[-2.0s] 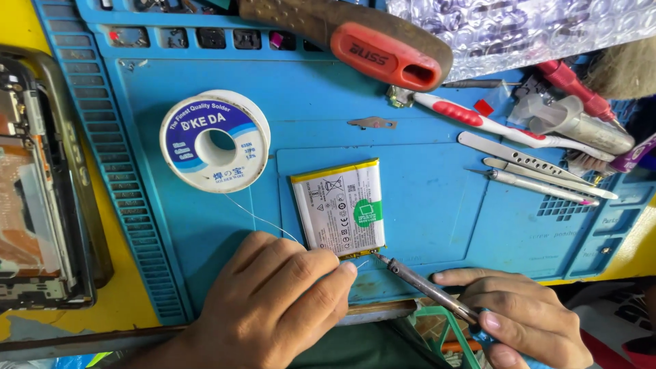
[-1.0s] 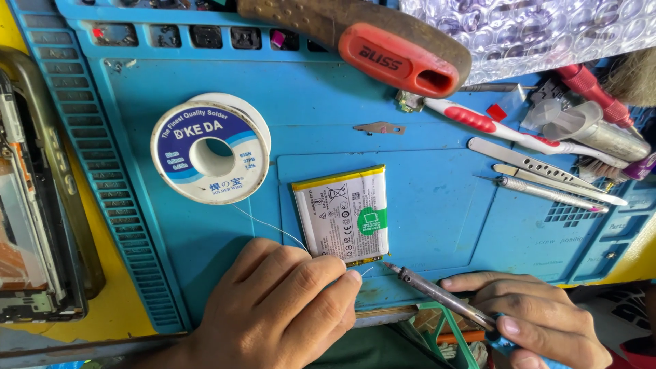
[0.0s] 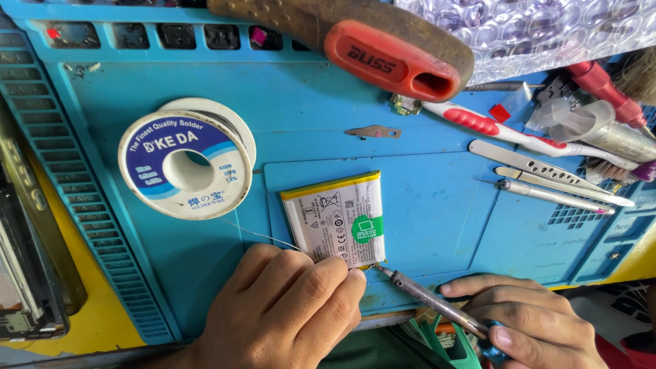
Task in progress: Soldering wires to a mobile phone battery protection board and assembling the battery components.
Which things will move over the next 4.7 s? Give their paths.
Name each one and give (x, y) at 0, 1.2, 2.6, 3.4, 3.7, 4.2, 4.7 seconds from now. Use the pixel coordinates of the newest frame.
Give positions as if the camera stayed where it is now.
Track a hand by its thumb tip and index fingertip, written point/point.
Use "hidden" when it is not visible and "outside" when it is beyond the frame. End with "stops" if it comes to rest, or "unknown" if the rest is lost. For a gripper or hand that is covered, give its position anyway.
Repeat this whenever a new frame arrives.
soldering iron with blue handle: (449, 311) (446, 318) (465, 318) (449, 322) (449, 320) (444, 320) (443, 318)
left hand: (351, 276)/(352, 284) (357, 276)/(355, 282) (372, 274)/(371, 280) (352, 298)/(359, 287) (359, 291)/(360, 286) (360, 280)/(353, 288) (357, 273)/(354, 285)
right hand: (494, 361)/(491, 317) (484, 326)/(463, 339) (501, 328)/(472, 341) (486, 335)/(476, 351) (486, 330)/(477, 347) (480, 333)/(472, 345) (478, 332)/(469, 342)

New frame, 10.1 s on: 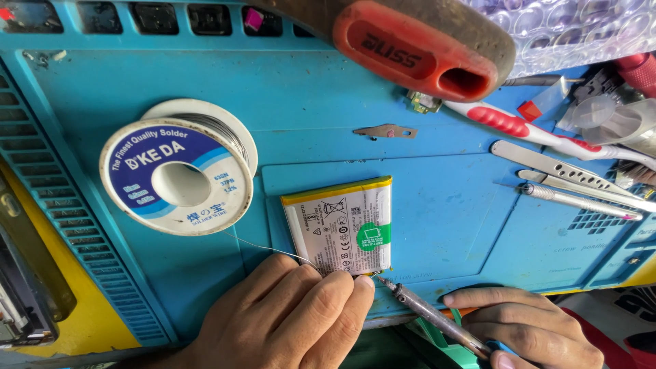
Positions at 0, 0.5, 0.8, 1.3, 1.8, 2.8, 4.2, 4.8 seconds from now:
soldering iron with blue handle: (451, 329) (448, 328) (446, 328) (464, 331) (466, 330) (449, 333) (445, 333) (443, 332)
left hand: (362, 278)/(360, 287) (361, 277)/(360, 285) (361, 278)/(360, 285) (373, 287)/(375, 290) (373, 297)/(369, 294) (349, 298)/(351, 296) (352, 283)/(360, 300) (353, 283)/(358, 299)
right hand: (484, 346)/(470, 342) (481, 347)/(466, 340) (480, 347)/(465, 340) (498, 348)/(477, 345) (503, 349)/(481, 345) (484, 356)/(464, 339) (468, 357)/(455, 336) (464, 356)/(454, 335)

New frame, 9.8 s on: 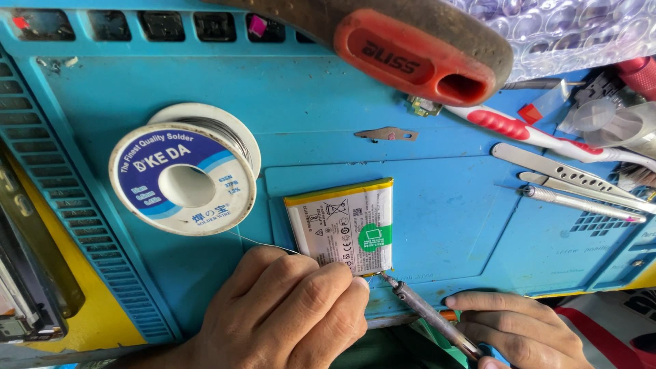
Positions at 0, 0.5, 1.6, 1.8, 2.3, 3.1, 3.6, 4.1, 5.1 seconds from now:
left hand: (341, 285)/(355, 299) (347, 285)/(356, 298) (344, 287)/(355, 300) (344, 286)/(355, 298) (345, 285)/(355, 299) (343, 286)/(353, 300) (342, 286)/(353, 299) (345, 286)/(354, 300) (356, 289)/(359, 295)

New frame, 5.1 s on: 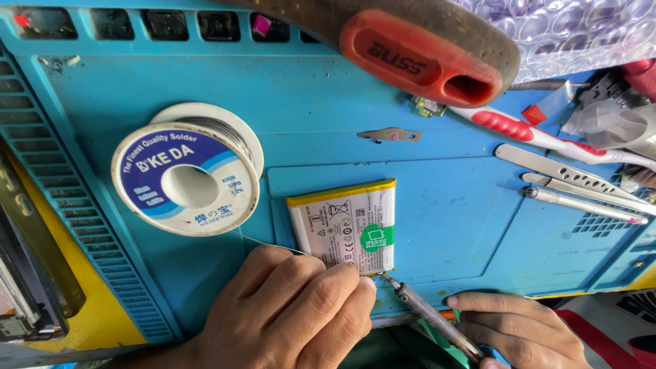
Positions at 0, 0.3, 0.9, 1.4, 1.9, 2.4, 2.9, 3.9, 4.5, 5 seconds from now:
soldering iron with blue handle: (451, 333) (451, 333) (452, 333) (453, 331) (453, 331) (452, 331) (452, 330) (464, 332) (518, 334) outside
left hand: (360, 290)/(363, 296) (357, 290)/(363, 296) (368, 288)/(364, 296) (372, 277)/(368, 291) (374, 278)/(369, 289) (372, 277)/(367, 290) (372, 278)/(366, 291) (346, 308)/(358, 307) outside outside
right hand: (474, 351)/(454, 332) (475, 351)/(454, 331) (478, 351)/(455, 333) (479, 349)/(459, 333) (479, 349)/(459, 333) (478, 351)/(460, 334) (477, 349)/(457, 330) (500, 357)/(478, 340) outside/(528, 355) outside

